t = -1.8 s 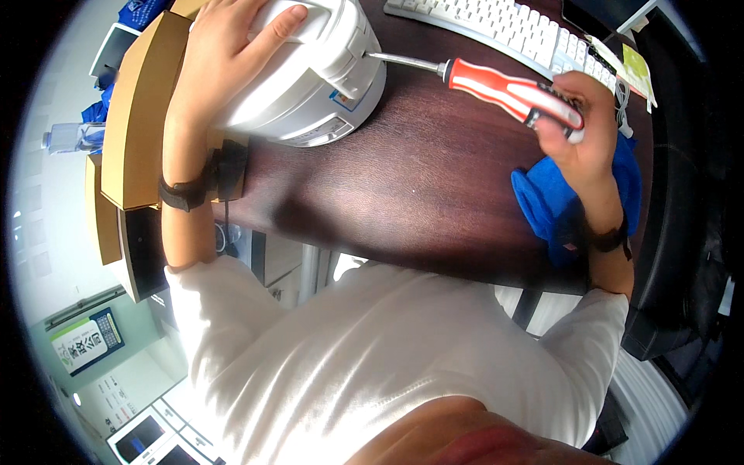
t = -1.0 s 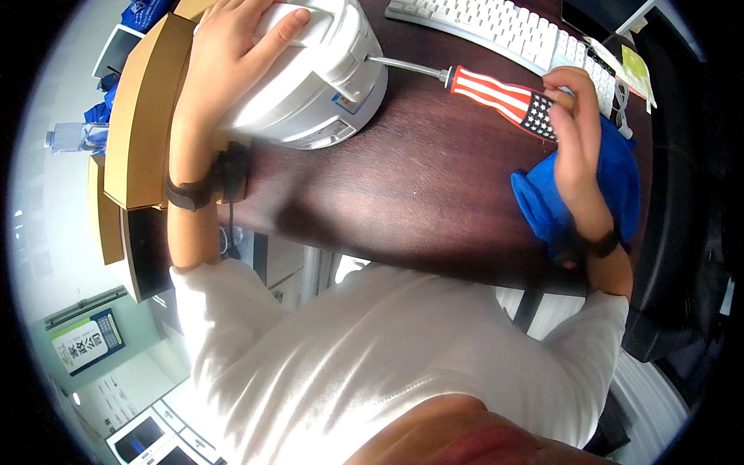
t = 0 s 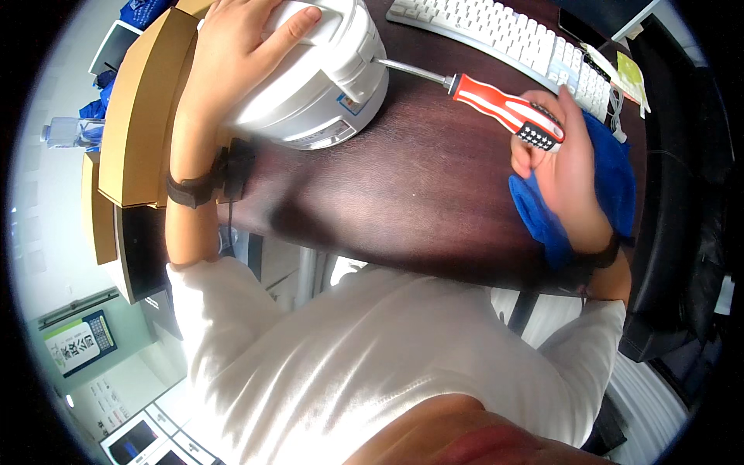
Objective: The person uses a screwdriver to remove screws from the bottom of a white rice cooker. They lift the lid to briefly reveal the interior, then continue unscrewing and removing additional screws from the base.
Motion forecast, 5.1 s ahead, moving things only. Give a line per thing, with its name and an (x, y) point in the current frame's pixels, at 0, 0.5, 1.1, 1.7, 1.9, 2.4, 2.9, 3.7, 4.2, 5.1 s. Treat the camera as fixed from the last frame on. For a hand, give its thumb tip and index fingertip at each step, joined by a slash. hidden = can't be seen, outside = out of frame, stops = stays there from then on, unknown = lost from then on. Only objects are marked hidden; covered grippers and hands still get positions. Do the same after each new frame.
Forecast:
flag-patterned screwdriver: (485, 98) (485, 97) (483, 95) (479, 99) (478, 102) (479, 100) (475, 106) (477, 121) (479, 127) (483, 131)
white rice cooker: (309, 73) (310, 72) (309, 73) (309, 72) (310, 73) (309, 75) (306, 76) (323, 66) (332, 66) (318, 69)
left hand: (317, 12)/(292, 2) (315, 11)/(292, 0) (318, 12)/outside (318, 12)/outside (318, 11)/outside (318, 13)/outside (317, 11)/(285, 7) (296, 8)/(275, 7) (291, 5)/(278, 8) (411, 154)/(406, 123)
right hand: (557, 90)/(521, 106) (513, 140)/(536, 101) (542, 109)/(518, 103) (540, 119)/(530, 116) (541, 128)/(532, 137) (550, 129)/(536, 142) (514, 150)/(513, 123) (514, 147)/(500, 146) (518, 147)/(502, 147) (524, 150)/(504, 146)

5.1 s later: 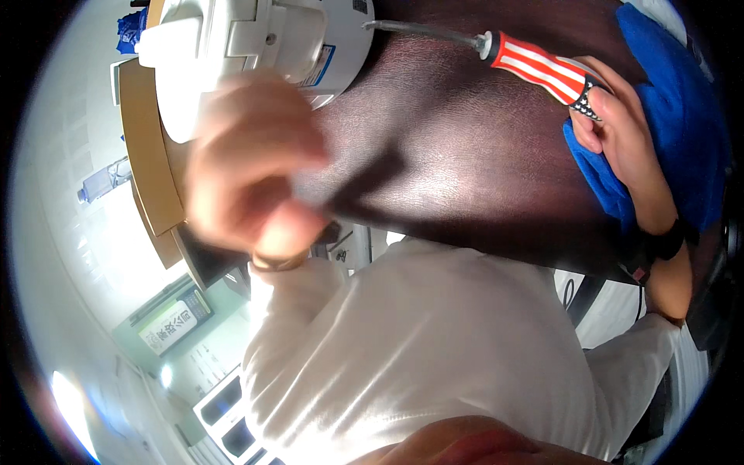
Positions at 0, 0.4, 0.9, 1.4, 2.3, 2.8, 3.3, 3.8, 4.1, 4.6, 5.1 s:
flag-patterned screwdriver: (513, 57) (521, 44) (526, 61) (535, 59) (533, 62) (527, 60) (532, 63) (544, 70) (544, 70) (541, 66) (530, 68)
small metal screw: (366, 26) (372, 0) (375, 22) (374, 25) (370, 24) (367, 20) (364, 24) (372, 30) (370, 32) (365, 28) (315, 30)
left hand: (285, 194)/(296, 121) (353, 12)/outside (356, 29)/(376, 6) (354, 39)/(368, 20) (355, 32)/(368, 15) (352, 28)/(369, 13) (355, 35)/(364, 17) (368, 43)/(370, 21) (368, 45)/(366, 21) (363, 39)/(367, 18) (397, 100)/(391, 59)
right hand: (583, 83)/(552, 76) (589, 78)/(553, 67) (590, 88)/(561, 70) (603, 82)/(565, 72) (595, 93)/(566, 77) (589, 96)/(569, 71) (590, 96)/(567, 66) (601, 92)/(568, 82) (605, 91)/(567, 84) (595, 90)/(568, 70) (598, 113)/(578, 73)

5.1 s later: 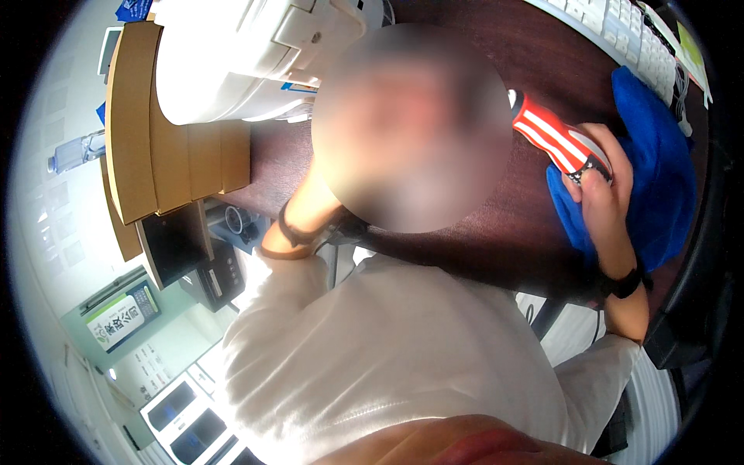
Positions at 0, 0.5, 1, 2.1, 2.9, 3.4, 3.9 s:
flag-patterned screwdriver: (534, 121) (487, 106) (475, 109) (463, 115) (458, 126) (472, 104) (472, 94)
white rice cooker: (265, 50) (265, 50) (280, 47) (277, 51) (277, 46) stops
small metal screw: (371, 45) (324, 36) (321, 39) (325, 42) (335, 42) (334, 35) (328, 30)
left hand: (428, 130)/(424, 90) (337, 86)/outside (335, 54)/outside (326, 38)/outside (341, 35)/outside (338, 32)/outside (332, 35)/outside
right hand: (583, 167)/(570, 130) (539, 168)/(548, 127) (528, 175)/(539, 129) (511, 193)/(532, 133) (493, 211)/(533, 147) (562, 150)/(539, 184) (575, 138)/(539, 182)

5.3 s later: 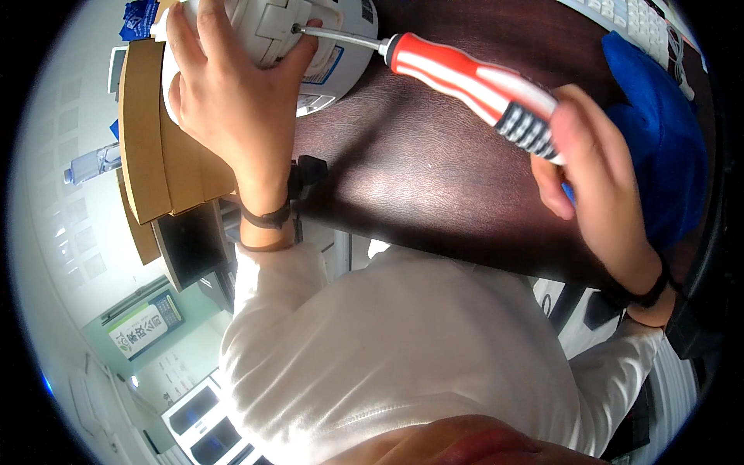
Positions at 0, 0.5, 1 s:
flag-patterned screwdriver: (439, 67) (428, 85) (432, 83)
right hand: (550, 114)/(521, 122) (484, 151)/(492, 139) (498, 123)/(492, 145)

